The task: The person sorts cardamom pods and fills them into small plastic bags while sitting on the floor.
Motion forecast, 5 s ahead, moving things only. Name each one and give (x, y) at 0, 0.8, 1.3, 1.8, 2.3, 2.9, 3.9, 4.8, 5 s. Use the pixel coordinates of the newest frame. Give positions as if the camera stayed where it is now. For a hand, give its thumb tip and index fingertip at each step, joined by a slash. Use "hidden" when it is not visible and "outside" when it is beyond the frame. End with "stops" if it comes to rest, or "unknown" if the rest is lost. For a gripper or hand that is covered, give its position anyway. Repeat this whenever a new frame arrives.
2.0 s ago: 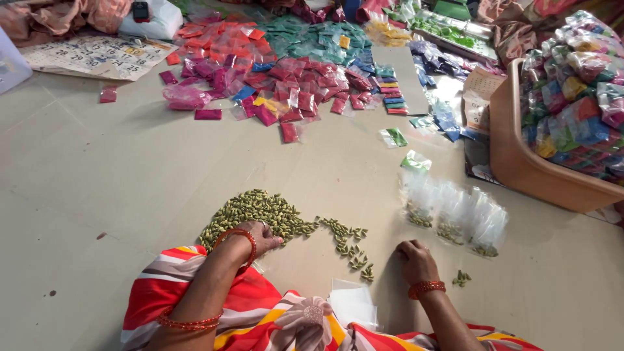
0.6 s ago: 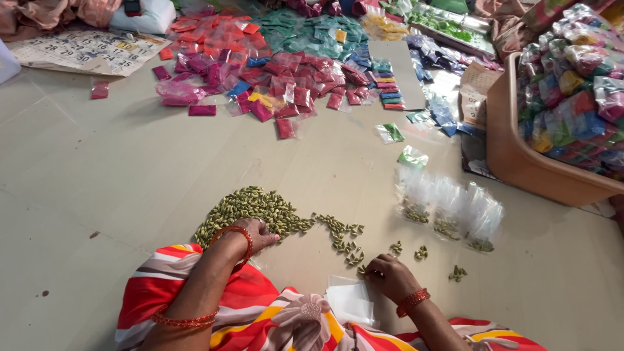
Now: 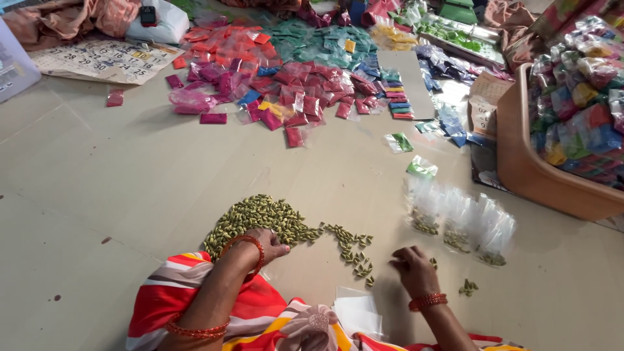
small bunch of cardamom pods: (469, 288) (469, 288) (469, 288) (469, 288) (469, 288) (469, 288) (464, 310) stops
small bunch of cardamom pods: hidden hidden hidden hidden (351, 243) (379, 271) hidden (472, 282) (470, 278)
right hand: (393, 262)/(395, 257) (366, 242)/(359, 234) (396, 265)/(389, 255) (375, 266)/(373, 264) (354, 240)/(355, 240) (394, 266)/(390, 261) (462, 309)/(458, 302) (485, 289)/(478, 278) (485, 281)/(477, 272)

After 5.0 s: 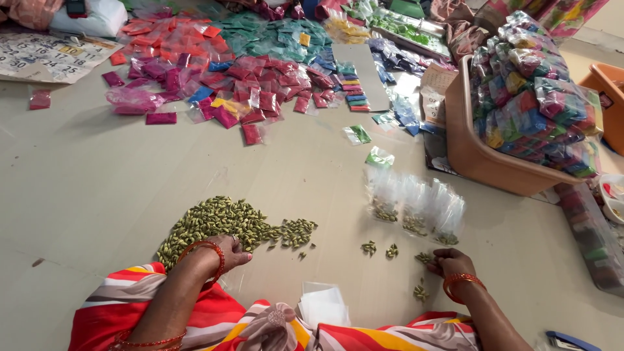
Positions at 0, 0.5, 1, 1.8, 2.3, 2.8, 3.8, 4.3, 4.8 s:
small bunch of cardamom pods: (420, 292) (420, 292) (420, 292) (420, 292) (420, 292) (420, 292) (419, 284) (431, 284) (431, 284)
right hand: (439, 260)/(432, 252) (399, 252)/(400, 245) (388, 242)/(391, 239) (364, 239)/(365, 236) (420, 258)/(417, 254) (433, 281)/(422, 276) (415, 282)/(416, 279) (351, 252)/(340, 246) (365, 266)/(333, 243)

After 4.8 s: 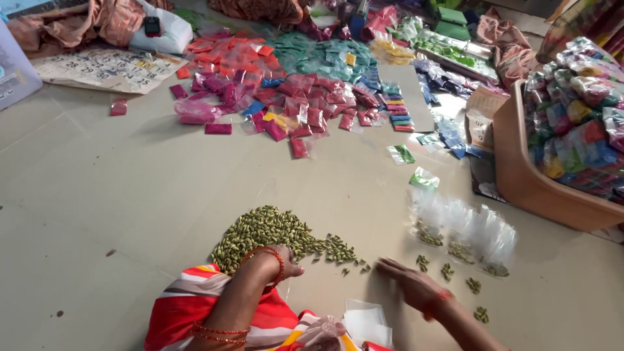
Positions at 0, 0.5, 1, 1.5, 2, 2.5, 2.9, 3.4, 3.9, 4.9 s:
small bunch of cardamom pods: (373, 267) (406, 286) (407, 285) (408, 287) (424, 290) (440, 294) (434, 295) (447, 295) (446, 299) (453, 301)
right hand: (413, 288)/(380, 260) (424, 292)/(421, 285) (413, 291)/(407, 283) (407, 294)/(404, 289) (425, 285)/(420, 280) (383, 283)/(382, 279) (429, 292)/(428, 290) (464, 293)/(453, 282) (442, 296)/(442, 292) (361, 269)/(360, 264)

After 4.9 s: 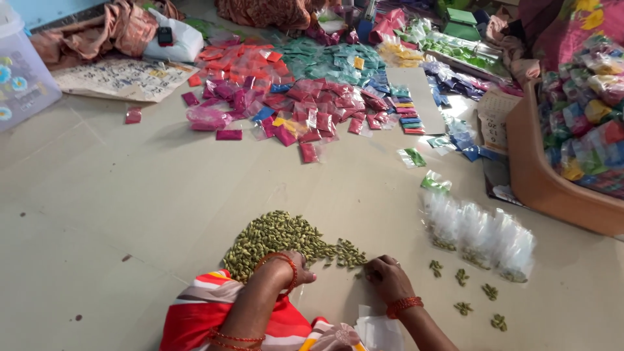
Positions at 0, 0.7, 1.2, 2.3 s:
small bunch of cardamom pods: (369, 272) (406, 279) (432, 289) (432, 289)
right hand: (370, 272)/(368, 267) (403, 278)/(401, 275) (382, 264)/(378, 261) (379, 269)/(372, 265)

